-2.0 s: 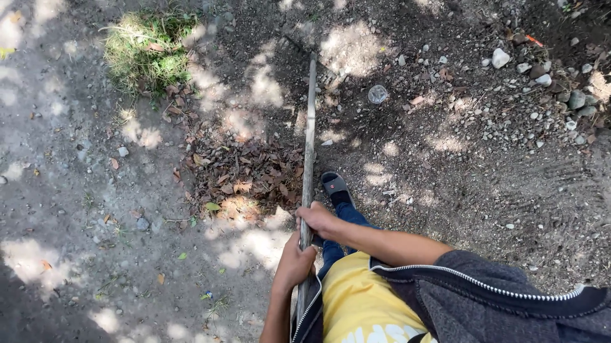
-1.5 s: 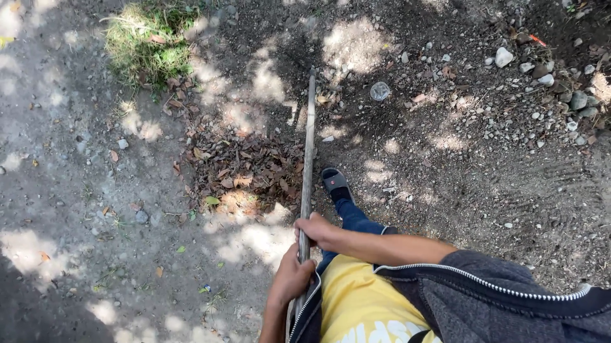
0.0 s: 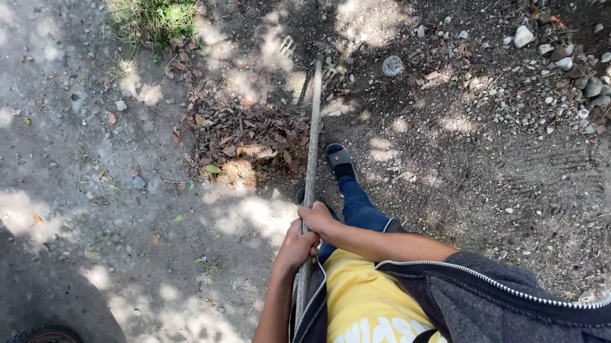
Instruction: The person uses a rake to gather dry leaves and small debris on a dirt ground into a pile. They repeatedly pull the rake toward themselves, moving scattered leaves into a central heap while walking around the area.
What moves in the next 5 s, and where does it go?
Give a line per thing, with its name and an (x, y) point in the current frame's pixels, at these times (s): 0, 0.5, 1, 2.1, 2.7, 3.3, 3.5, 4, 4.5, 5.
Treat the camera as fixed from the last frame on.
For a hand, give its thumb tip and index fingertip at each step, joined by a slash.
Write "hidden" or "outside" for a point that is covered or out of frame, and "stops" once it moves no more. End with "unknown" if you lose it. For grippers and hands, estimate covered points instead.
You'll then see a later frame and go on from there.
wooden-handled metal rake: (312, 167) (292, 193) (301, 129) (310, 133) (311, 147) (312, 148) (312, 152) (299, 179) (299, 194) (290, 149)
left hand: (316, 236)/(315, 227) (300, 263)/(299, 259) (308, 171)/(309, 169) (316, 194)/(312, 188) (317, 213)/(312, 206) (317, 212)/(315, 206) (320, 217)/(316, 210) (306, 257)/(307, 243) (299, 275)/(300, 259) (299, 210)/(297, 205)
right hand: (301, 210)/(303, 215) (280, 239)/(286, 242) (291, 152)/(301, 150) (295, 178)/(302, 179) (294, 194)/(301, 193) (295, 193)/(302, 192) (295, 198)/(302, 195) (289, 234)/(286, 234) (282, 251)/(282, 248) (273, 189)/(279, 188)

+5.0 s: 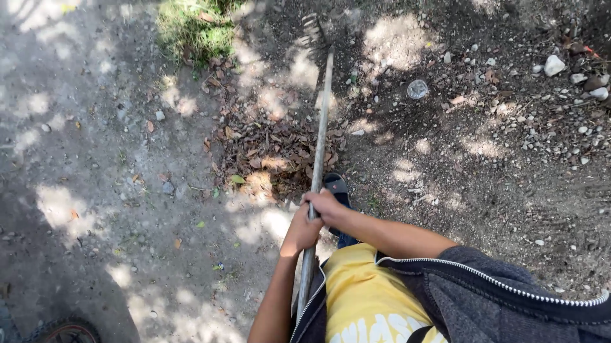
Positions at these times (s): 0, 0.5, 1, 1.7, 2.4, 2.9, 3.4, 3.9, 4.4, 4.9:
wooden-handled metal rake: (319, 162) (315, 144) (318, 130) (262, 179) (250, 180) (265, 173) (260, 174) (259, 180) (238, 180) (239, 201)
pile of dry brown leaves: (274, 152) (274, 152) (274, 152) (274, 152) (274, 152) (274, 152) (274, 152) (274, 152) (274, 152) (231, 159)
left hand: (324, 220)/(323, 216) (311, 203)/(308, 196) (311, 186)/(311, 182) (242, 227)/(246, 216) (227, 233)/(229, 230) (228, 237)/(234, 232) (234, 231)/(237, 226) (231, 235)/(235, 230) (226, 226)/(228, 218) (223, 254)/(217, 256)
right hand: (299, 199)/(305, 199) (293, 185)/(299, 190) (294, 162)/(305, 165) (241, 201)/(247, 203) (223, 205)/(237, 208) (228, 207)/(239, 211) (228, 202)/(240, 207) (232, 207)/(242, 212) (211, 209)/(231, 208) (221, 233)/(234, 232)

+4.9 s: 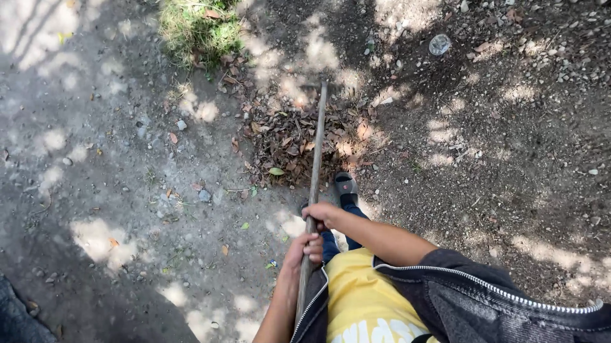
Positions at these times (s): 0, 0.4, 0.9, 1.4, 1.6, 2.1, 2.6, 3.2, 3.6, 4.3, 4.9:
wooden-handled metal rake: (315, 181) (317, 177) (337, 187) (376, 177) (373, 184) (346, 189) (292, 234) (309, 183) (302, 190) (275, 207) (264, 201)
pile of dry brown leaves: (298, 140) (297, 143) (303, 145) (307, 145) (307, 145) (306, 142) (279, 162) (281, 151) (281, 151) (266, 159) (258, 165)
left hand: (318, 235)/(313, 238) (320, 231)/(315, 232) (328, 272)/(326, 263) (373, 212)/(369, 206) (358, 236)/(357, 231) (313, 245)/(315, 239) (246, 298)/(249, 292) (286, 226)/(284, 223) (281, 230)/(279, 226) (255, 258)/(256, 253) (260, 236)/(253, 235)
right hand: (301, 218)/(309, 217) (303, 208)/(306, 209) (312, 236)/(312, 243) (359, 184)/(358, 188) (348, 207)/(344, 211) (314, 216)/(307, 223) (255, 259)/(249, 269) (289, 194)/(289, 200) (285, 201)/(285, 206) (254, 228)/(259, 233) (252, 213)/(259, 214)

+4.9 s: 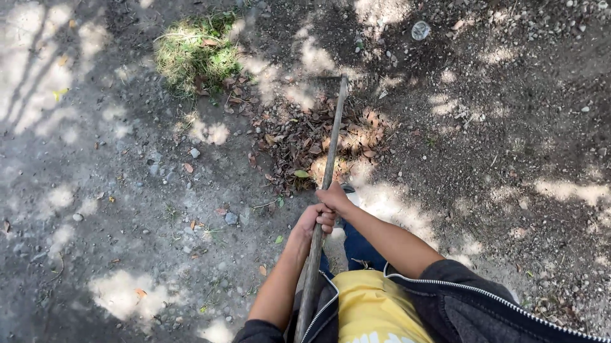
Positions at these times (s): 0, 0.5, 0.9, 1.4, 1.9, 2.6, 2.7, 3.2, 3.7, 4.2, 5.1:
wooden-handled metal rake: (327, 176) (336, 186) (321, 185) (338, 168) (356, 129) (370, 87) (369, 90) (333, 117) (358, 142) (425, 229) (558, 252)
left hand: (332, 212)/(325, 213) (326, 280)/(326, 271) (325, 167)/(333, 170) (337, 191)/(345, 194) (346, 169)/(366, 170) (364, 163)/(385, 154) (362, 166)/(385, 155) (333, 157)/(346, 149) (359, 141)/(358, 146) (391, 252)/(387, 240) (552, 263)/(539, 259)
right hand: (318, 192)/(325, 191) (323, 196)/(325, 197) (295, 281)/(310, 275) (330, 140)/(330, 148) (332, 44)/(325, 46) (330, 20)/(329, 15) (337, 44)/(338, 40) (335, 194)/(335, 200) (325, 191)/(322, 197) (397, 216)/(394, 231) (525, 233)/(522, 231)

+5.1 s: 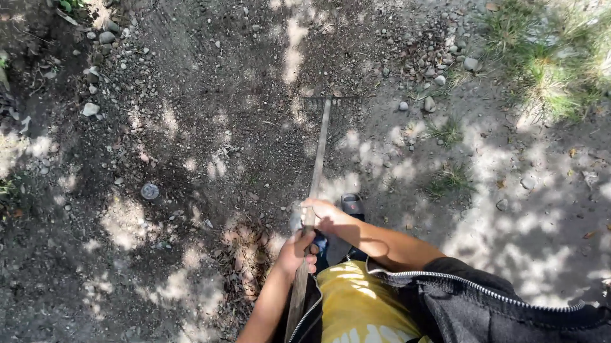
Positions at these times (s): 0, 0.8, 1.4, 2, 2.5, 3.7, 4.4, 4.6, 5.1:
wooden-handled metal rake: (315, 191) (183, 159) (237, 98) (223, 62) (158, 78) (106, 56) (92, 34) (132, 1) outside
left hand: (313, 233)/(314, 233) (148, 207)/(149, 203) (208, 101)/(213, 103) (156, 72)/(169, 76) (101, 83)/(106, 85) (29, 61)/(35, 59) (14, 37)/(18, 34) (79, 2)/(79, 0) outside
right hand: (302, 204)/(301, 206) (168, 189)/(166, 189) (243, 88)/(259, 108) (205, 70)/(207, 83) (139, 71)/(155, 92) (95, 60)/(93, 63) (86, 42)/(101, 54) (133, 10)/(143, 20) outside

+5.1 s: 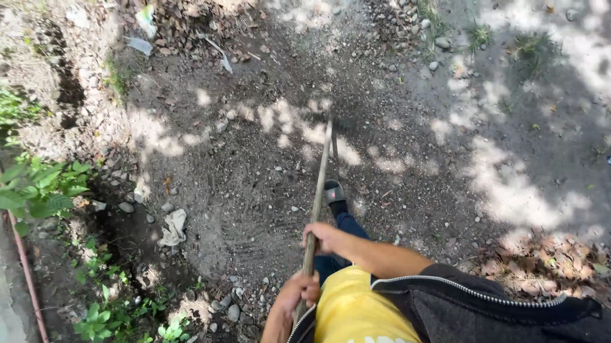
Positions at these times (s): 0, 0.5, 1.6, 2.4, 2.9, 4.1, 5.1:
wooden-handled metal rake: (316, 210) (312, 132) (347, 31) (404, 3) outside outside (362, 15)
left hand: (319, 278)/(316, 277) (306, 194)/(305, 192) (350, 75)/(361, 76) (404, 45)/(410, 47) (418, 28)/(418, 31) (360, 29)/(356, 29) (332, 38)/(328, 37)
right hand: (304, 239)/(305, 237) (297, 159)/(302, 161) (337, 60)/(338, 62) (392, 33)/(392, 40) (401, 10)/(400, 15) (363, 4)/(368, 17) (340, 30)/(354, 48)

